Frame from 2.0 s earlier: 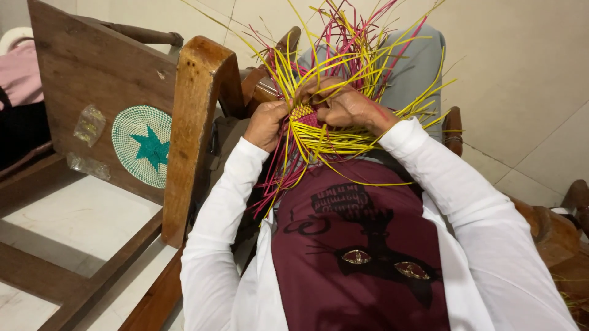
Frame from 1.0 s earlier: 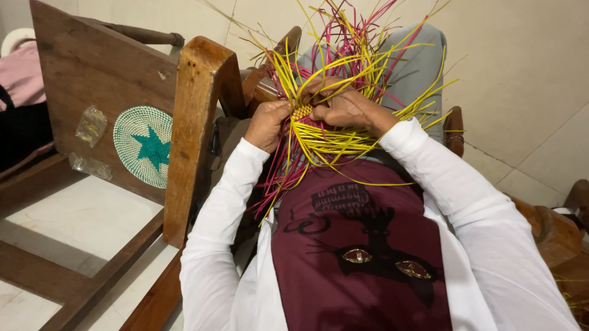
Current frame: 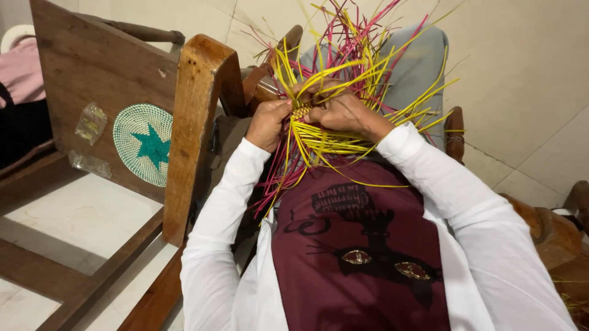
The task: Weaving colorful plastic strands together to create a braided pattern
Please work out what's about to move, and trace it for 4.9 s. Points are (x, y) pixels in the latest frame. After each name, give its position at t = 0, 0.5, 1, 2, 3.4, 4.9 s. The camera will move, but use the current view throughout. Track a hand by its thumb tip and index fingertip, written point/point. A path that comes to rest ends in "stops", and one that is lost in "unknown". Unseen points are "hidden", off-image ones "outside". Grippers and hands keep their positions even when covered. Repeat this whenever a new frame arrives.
yellow and pink woven strand piece: (310, 114) (322, 119) (326, 118) (332, 117) (324, 117) (319, 117)
left hand: (298, 100)/(303, 105) (297, 105)/(296, 116) (322, 104)/(320, 103) (324, 103)/(321, 100) (318, 101)/(319, 93) (311, 99)/(309, 98)
right hand: (300, 118)/(294, 100) (319, 154)/(304, 157) (322, 121)/(329, 111) (273, 162)/(273, 164) (320, 99)/(320, 98) (317, 107)/(315, 103)

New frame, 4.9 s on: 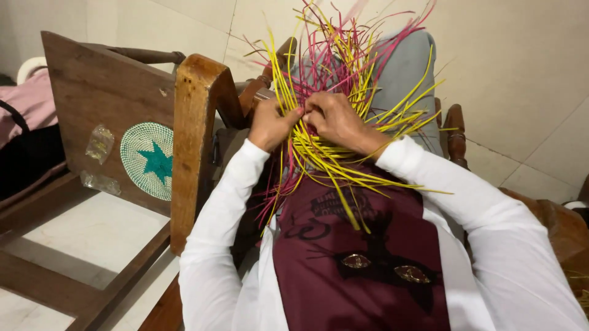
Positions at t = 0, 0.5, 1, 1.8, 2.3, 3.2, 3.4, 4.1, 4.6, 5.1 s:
left hand: (302, 107)/(300, 107) (299, 114)/(292, 116) (272, 130)/(267, 131) (289, 108)/(287, 109) (284, 119)/(279, 122) (299, 110)/(294, 112) (300, 112)/(293, 117) (281, 129)/(270, 133) (284, 111)/(280, 115) (282, 118)/(283, 124)
right hand: (307, 115)/(305, 111) (310, 116)/(306, 113) (307, 116)/(306, 115) (305, 119)/(308, 114) (305, 120)/(304, 109) (307, 117)/(305, 109) (306, 119)/(305, 110) (305, 120)/(305, 111) (304, 120)/(304, 113) (299, 120)/(293, 114)

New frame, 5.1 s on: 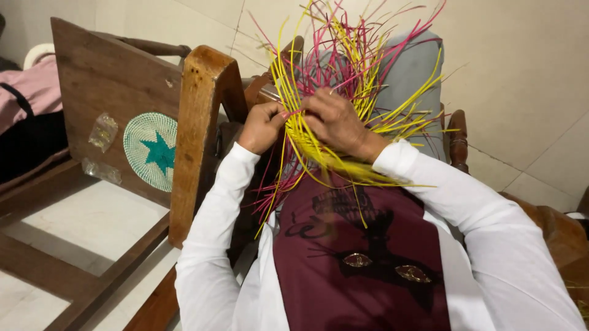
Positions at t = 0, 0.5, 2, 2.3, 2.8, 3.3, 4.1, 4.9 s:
left hand: (287, 113)/(288, 119) (288, 115)/(293, 118) (294, 114)/(296, 115) (293, 113)/(293, 116) (297, 111)/(294, 110) (294, 112)/(293, 116) (294, 113)/(297, 115) (298, 113)/(301, 108)
right hand: (304, 115)/(299, 109) (294, 124)/(290, 118) (301, 115)/(298, 114) (303, 103)/(303, 107) (308, 100)/(303, 101) (302, 124)/(299, 121) (304, 121)/(301, 117) (305, 115)/(314, 125)

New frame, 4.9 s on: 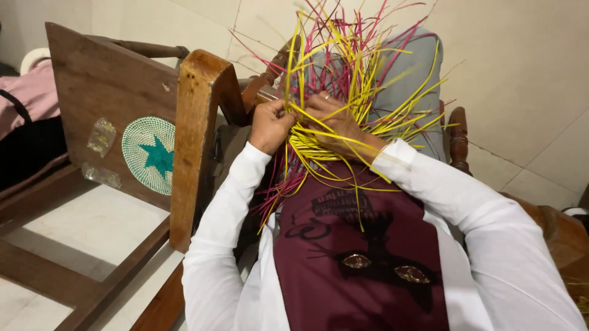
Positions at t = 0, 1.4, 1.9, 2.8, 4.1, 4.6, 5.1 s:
left hand: (297, 114)/(300, 109) (299, 116)/(304, 112) (302, 93)/(296, 95) (312, 108)/(309, 102) (302, 106)/(302, 108) (304, 110)/(307, 111) (305, 105)/(303, 108)
right hand: (303, 117)/(313, 126) (306, 113)/(306, 114) (302, 192)/(307, 164) (315, 109)/(312, 99) (308, 118)/(300, 113) (315, 97)/(314, 101) (315, 115)/(312, 117)

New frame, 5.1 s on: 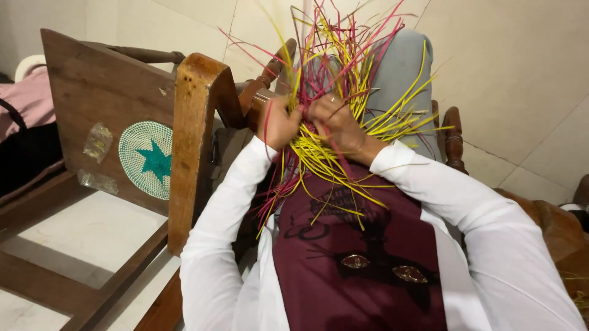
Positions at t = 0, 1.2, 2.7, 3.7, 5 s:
yellow and pink woven strand piece: (312, 122) (316, 117) (325, 120) (319, 115) (313, 117)
left hand: (300, 108)/(299, 110) (306, 104)/(306, 104) (318, 105)/(314, 107) (297, 110)/(289, 110) (294, 105)/(283, 104)
right hand: (310, 117)/(307, 119) (310, 87)/(312, 85) (320, 122)/(319, 110) (311, 104)/(302, 103) (306, 99)/(303, 98)

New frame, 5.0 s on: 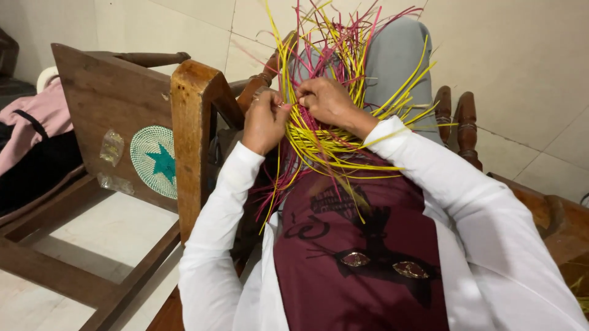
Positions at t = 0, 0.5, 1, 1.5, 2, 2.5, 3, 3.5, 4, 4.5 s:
left hand: (289, 105)/(279, 104) (300, 117)/(301, 113) (302, 118)/(302, 116) (302, 118)/(301, 117) (288, 105)/(284, 107) (282, 110)/(285, 115) (281, 112)/(285, 115) (285, 113)/(290, 116) (286, 114)/(294, 105) (291, 110)/(292, 108)
right hand: (300, 98)/(298, 98) (302, 102)/(297, 100) (301, 98)/(295, 98) (303, 96)/(293, 95) (303, 107)/(309, 86) (301, 120)/(284, 102) (286, 103)/(287, 104) (289, 116)/(287, 110) (289, 103)/(288, 101) (291, 105)/(290, 105)

